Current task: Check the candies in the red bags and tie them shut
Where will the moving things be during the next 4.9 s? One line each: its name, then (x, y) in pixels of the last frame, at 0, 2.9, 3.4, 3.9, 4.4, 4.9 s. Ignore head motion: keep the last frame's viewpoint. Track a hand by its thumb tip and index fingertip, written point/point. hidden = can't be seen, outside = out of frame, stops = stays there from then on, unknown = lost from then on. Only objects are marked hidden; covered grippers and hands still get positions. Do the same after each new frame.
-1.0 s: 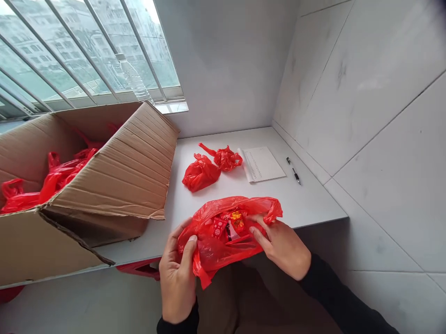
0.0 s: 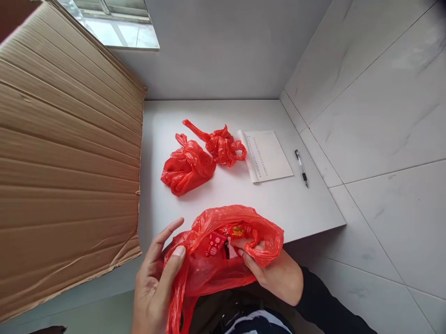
red plastic bag of candies: (223, 250) (259, 295) (247, 329) outside (232, 300) (225, 275)
left hand: (188, 244)/(180, 221) (277, 289)/(270, 254) outside/(297, 333) outside/(269, 327) (216, 264)/(233, 261) (184, 287)/(208, 268)

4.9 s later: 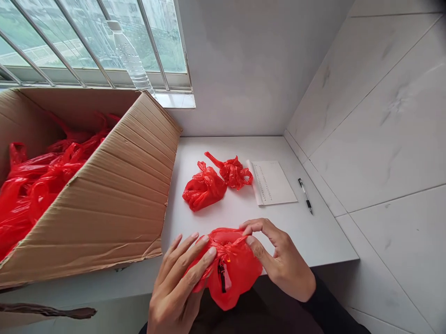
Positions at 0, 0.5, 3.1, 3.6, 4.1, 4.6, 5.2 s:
red plastic bag of candies: (229, 265) (224, 259) outside hidden hidden hidden hidden
red plastic bag of candies: (204, 188) (204, 188) (204, 188) (204, 188) (197, 211) (213, 245) (220, 248)
left hand: (197, 273)/(217, 255) (178, 286)/(186, 277) outside unknown
right hand: (250, 239)/(245, 240) (269, 228)/(267, 231) unknown

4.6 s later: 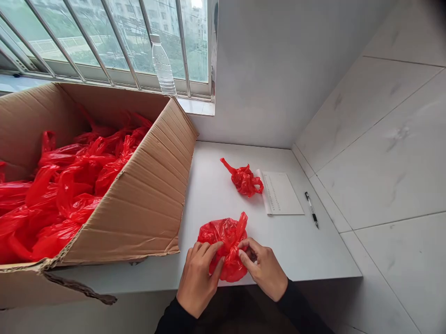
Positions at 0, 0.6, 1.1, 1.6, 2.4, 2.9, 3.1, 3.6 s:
red plastic bag of candies: (224, 247) (239, 249) (251, 250) (240, 249) (233, 271) (227, 269) (227, 270) (234, 265)
left hand: (223, 256)/(227, 250) (222, 251)/(225, 241) (223, 253)/(223, 238) (216, 261)/(208, 249) unknown
right hand: (239, 250)/(237, 252) (255, 249)/(253, 238) (269, 245)/(268, 241) (275, 269)/(269, 243) (254, 262)/(244, 241) (239, 262)/(234, 254) (239, 257)/(239, 258) (251, 245)/(252, 243)

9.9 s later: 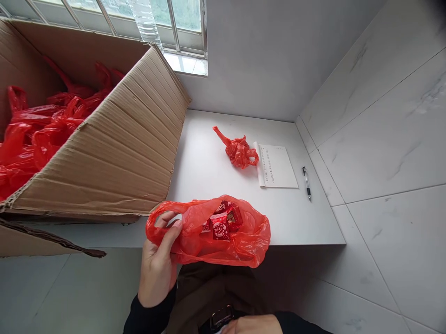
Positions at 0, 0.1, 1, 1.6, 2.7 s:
red plastic bag of candies: (217, 232) (216, 232) (217, 234) (220, 227) (226, 235)
left hand: (181, 220)/(177, 214) (179, 220)/(176, 214) (191, 233)/(185, 216) (183, 235)/(191, 224) (206, 239)/(206, 214)

